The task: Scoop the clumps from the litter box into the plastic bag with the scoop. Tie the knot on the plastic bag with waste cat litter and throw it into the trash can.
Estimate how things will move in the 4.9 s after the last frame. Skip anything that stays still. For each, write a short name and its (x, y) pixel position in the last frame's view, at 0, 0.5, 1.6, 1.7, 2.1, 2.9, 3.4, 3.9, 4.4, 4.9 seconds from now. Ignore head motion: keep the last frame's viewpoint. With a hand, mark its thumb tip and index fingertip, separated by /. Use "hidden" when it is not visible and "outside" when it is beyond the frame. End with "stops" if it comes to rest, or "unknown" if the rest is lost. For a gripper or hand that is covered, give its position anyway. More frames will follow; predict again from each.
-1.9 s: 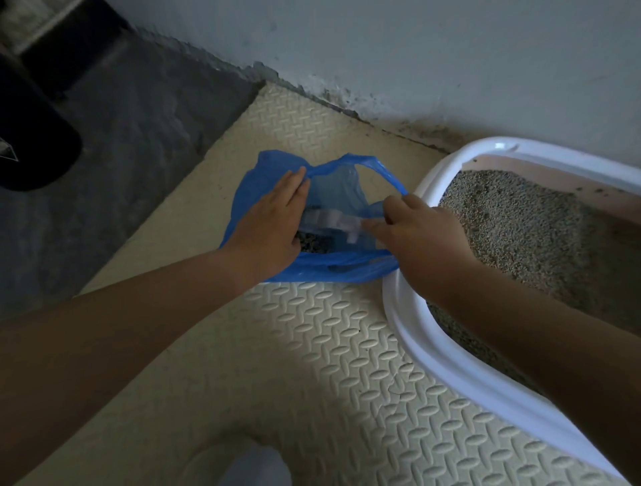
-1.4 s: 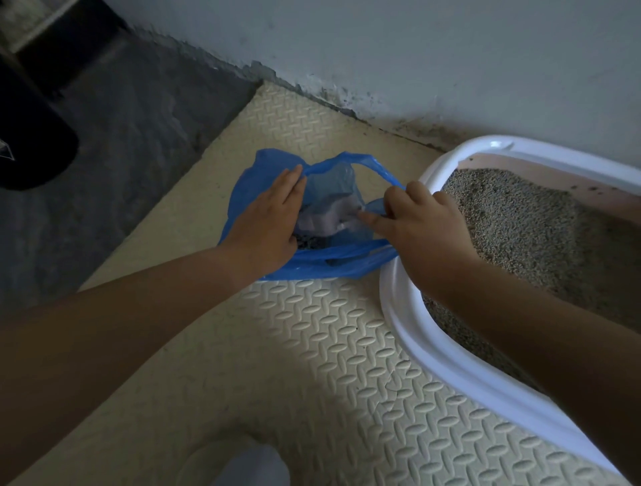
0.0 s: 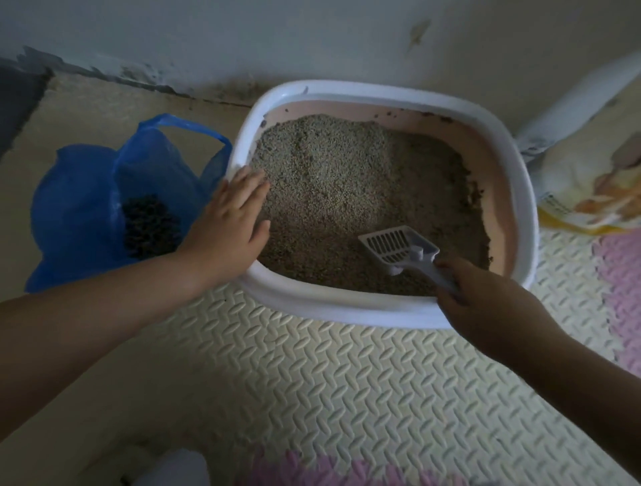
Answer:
gray slotted litter scoop: (409, 258) (409, 264) hidden hidden (264, 227) stops
blue plastic bag: (120, 208) (120, 208) (96, 208) (89, 209) (11, 193) outside outside outside outside outside
left hand: (268, 219)/(267, 181) (269, 221)/(265, 182) (145, 110)/(150, 115) (115, 94)/(125, 104) (4, 64)/(17, 77) outside outside outside outside outside
right hand: (439, 280)/(433, 261) (419, 289)/(431, 267) (189, 207)/(184, 207) (194, 187)/(183, 188) (107, 79)/(71, 75) outside outside outside outside outside

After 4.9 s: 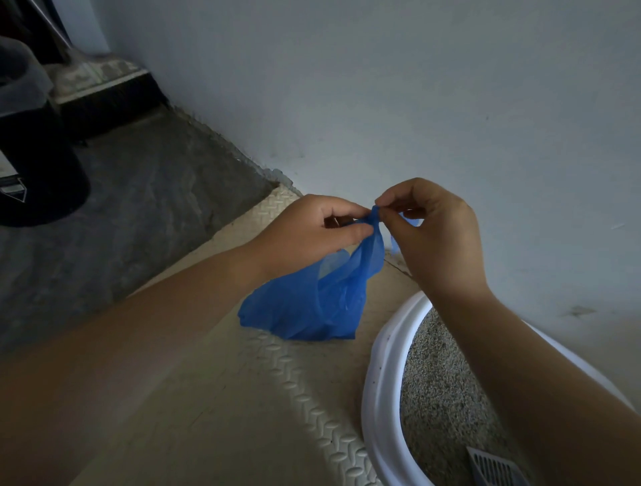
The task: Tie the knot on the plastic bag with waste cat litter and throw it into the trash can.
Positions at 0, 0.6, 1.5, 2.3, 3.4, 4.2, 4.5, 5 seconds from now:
blue plastic bag: (312, 296) (308, 293) (300, 295) (307, 309) (310, 308) (306, 284) (303, 288) (297, 294)
left hand: (367, 226)/(385, 217) (350, 203)/(357, 210) (338, 215)/(348, 220) (344, 226)/(356, 232) (340, 219)/(349, 225) (282, 203)/(292, 208) (256, 215)/(264, 217) (220, 243)/(227, 244)
right hand: (385, 208)/(377, 203) (375, 227)/(371, 227) (339, 247)/(343, 244) (353, 254)/(362, 257) (375, 267)/(378, 265) (423, 230)/(417, 230) (440, 241)/(433, 241) (451, 263)/(447, 262)

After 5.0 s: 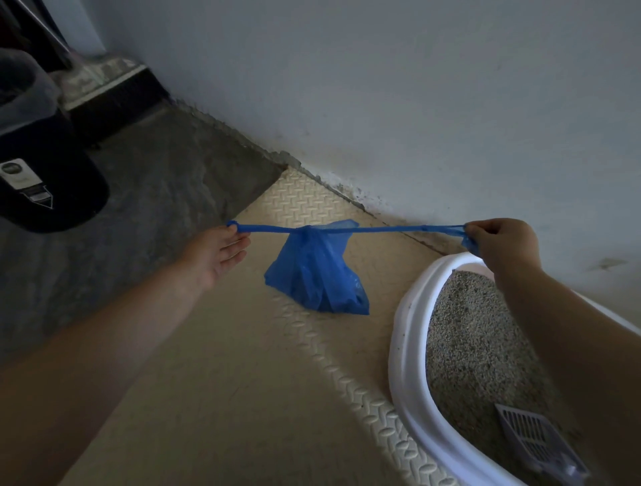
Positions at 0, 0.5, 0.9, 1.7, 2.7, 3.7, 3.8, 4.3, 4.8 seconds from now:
blue plastic bag: (316, 271) (311, 274) (316, 273) (314, 273) (303, 276) stops
left hand: (237, 228)/(243, 228) (246, 206)/(253, 209) (330, 204)/(335, 189) (340, 212)/(347, 207) (312, 217)/(311, 209) (319, 216)/(321, 203) (317, 215)/(320, 203) (312, 215)/(317, 203) (321, 212)/(321, 198)
right hand: (468, 226)/(464, 226) (449, 208)/(439, 210) (359, 225)/(351, 226) (349, 210)/(335, 206) (333, 223)/(328, 225) (348, 244)/(351, 219) (346, 250)/(342, 224) (334, 234)/(329, 211) (351, 221)/(334, 205)

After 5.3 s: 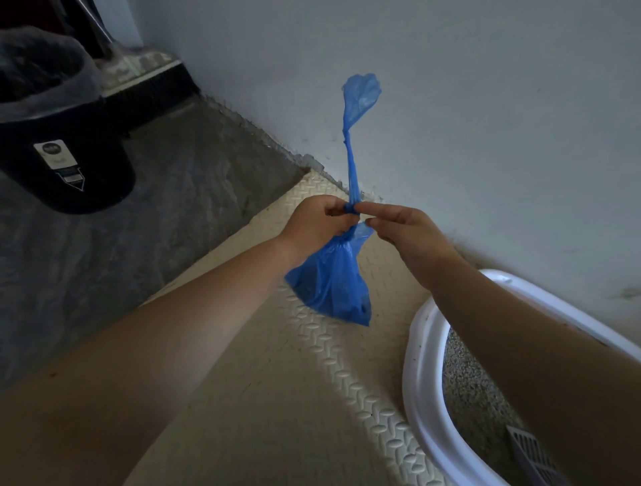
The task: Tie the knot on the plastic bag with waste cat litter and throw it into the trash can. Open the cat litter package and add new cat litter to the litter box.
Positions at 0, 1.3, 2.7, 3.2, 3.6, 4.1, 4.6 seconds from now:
blue plastic bag: (333, 279) outside hidden hidden hidden hidden hidden
left hand: (355, 216)/(358, 213) (183, 51)/(187, 29) outside outside unknown
right hand: (369, 226)/(354, 208) (301, 80)/(268, 51) outside outside unknown

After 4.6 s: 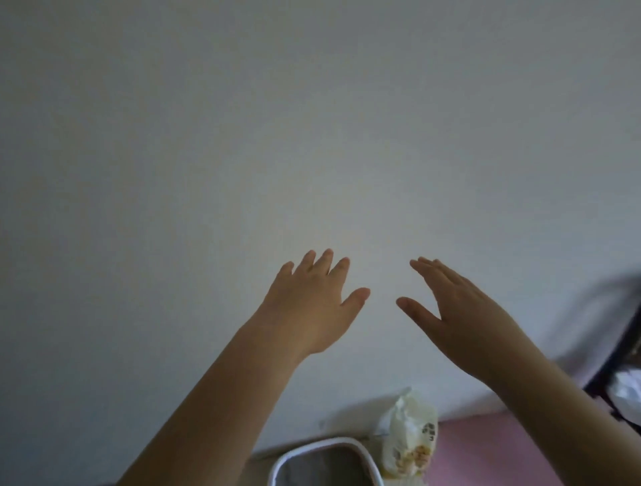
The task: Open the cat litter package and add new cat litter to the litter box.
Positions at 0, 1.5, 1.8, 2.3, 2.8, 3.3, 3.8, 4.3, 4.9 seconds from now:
cream and yellow cat litter package: (411, 436) (411, 436) (415, 439) (417, 448) (426, 470) (423, 472) (421, 473) (411, 468) (400, 473)
left hand: (366, 283)/(349, 248) (413, 437)/(400, 411) (410, 429)/(404, 415) (405, 431)/(396, 433) (402, 440)/(391, 440) (429, 450)/(426, 419) (428, 450)/(419, 449) (411, 432)/(419, 423) (414, 454)/(409, 453)
right hand: (398, 294)/(409, 245) (431, 432)/(447, 419) (430, 427)/(436, 420) (450, 438)/(451, 444) (456, 444)/(455, 450) (439, 445)/(438, 448) (433, 459)/(434, 456) (429, 459)/(434, 470) (413, 460)/(418, 465)

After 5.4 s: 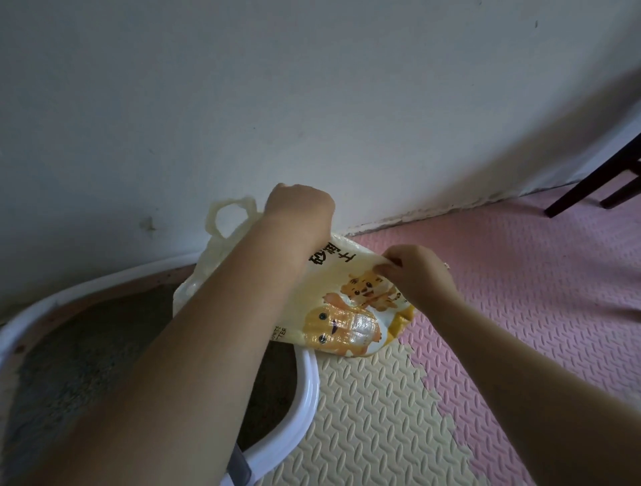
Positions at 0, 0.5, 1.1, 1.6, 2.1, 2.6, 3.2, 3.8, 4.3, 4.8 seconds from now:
cream and yellow cat litter package: (311, 284) (303, 293) (300, 302) (306, 288) (315, 301) (317, 316) (320, 318) (322, 307) (312, 285) (325, 313)
left hand: (317, 225)/(319, 224) (357, 253)/(335, 261) (358, 261)/(339, 266) (394, 283)/(383, 250) (405, 296)/(397, 292) (384, 295)/(383, 288) (416, 309)/(396, 255) (426, 293)/(407, 278) (412, 261)/(384, 266) (399, 258)/(383, 259)
right hand: (376, 264)/(379, 270) (386, 280)/(379, 259) (419, 292)/(427, 280) (414, 278)/(413, 278) (406, 304)/(413, 287) (396, 329)/(404, 312) (414, 285)/(412, 303) (419, 287)/(423, 289) (413, 327)/(405, 291) (421, 305)/(419, 301)

